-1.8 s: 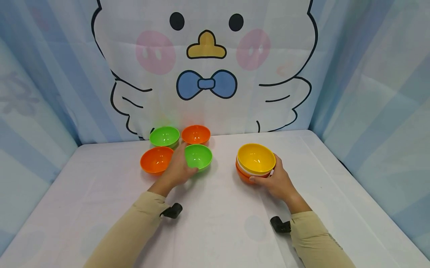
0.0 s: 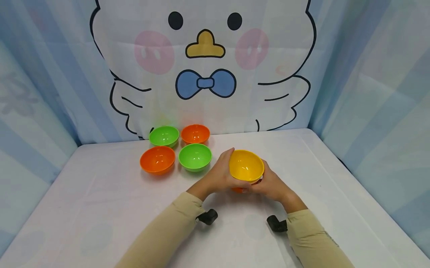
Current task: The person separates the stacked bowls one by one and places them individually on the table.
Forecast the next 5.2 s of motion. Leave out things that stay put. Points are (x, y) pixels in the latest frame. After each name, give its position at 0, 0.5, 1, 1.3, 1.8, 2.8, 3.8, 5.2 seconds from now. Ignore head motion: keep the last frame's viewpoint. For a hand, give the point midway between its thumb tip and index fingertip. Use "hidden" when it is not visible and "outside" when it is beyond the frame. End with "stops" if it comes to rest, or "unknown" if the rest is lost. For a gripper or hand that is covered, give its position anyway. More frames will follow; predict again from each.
yellow plastic bowl: (247, 167) (246, 166) (239, 159) (228, 157) (196, 162) (161, 183) (147, 192) (143, 191)
left hand: (243, 163) (242, 161) (234, 156) (224, 154) (194, 160) (160, 179) (147, 191) (192, 177)

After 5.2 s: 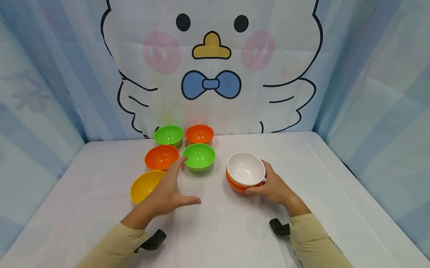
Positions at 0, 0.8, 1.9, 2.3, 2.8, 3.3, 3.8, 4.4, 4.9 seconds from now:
white plastic bowl: (246, 170) (246, 169) (248, 169) (246, 164) (230, 159) (208, 167) (202, 178) (202, 186) (201, 186)
left hand: (196, 176) (240, 165) (247, 166) (245, 162) (228, 158) (208, 165) (202, 176) (204, 184) (201, 186)

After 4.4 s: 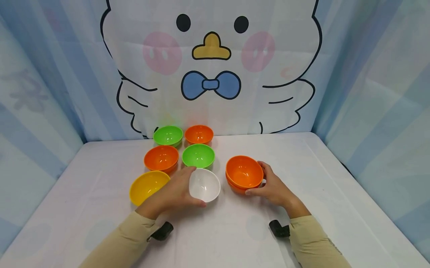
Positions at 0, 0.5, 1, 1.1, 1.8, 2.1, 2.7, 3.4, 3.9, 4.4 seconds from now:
orange plastic bowl: (245, 172) (245, 172) (245, 172) (245, 172) (245, 172) (247, 172) (235, 160) (136, 158) (113, 171) (115, 176)
orange plastic bowl: (241, 191) (241, 191) (241, 191) (241, 191) (242, 191) (241, 192) (247, 179) (241, 175) stops
left hand: (203, 184) (201, 187) (206, 178) (213, 175) (240, 168) (245, 171) (232, 159) (139, 157) (113, 170) (114, 176)

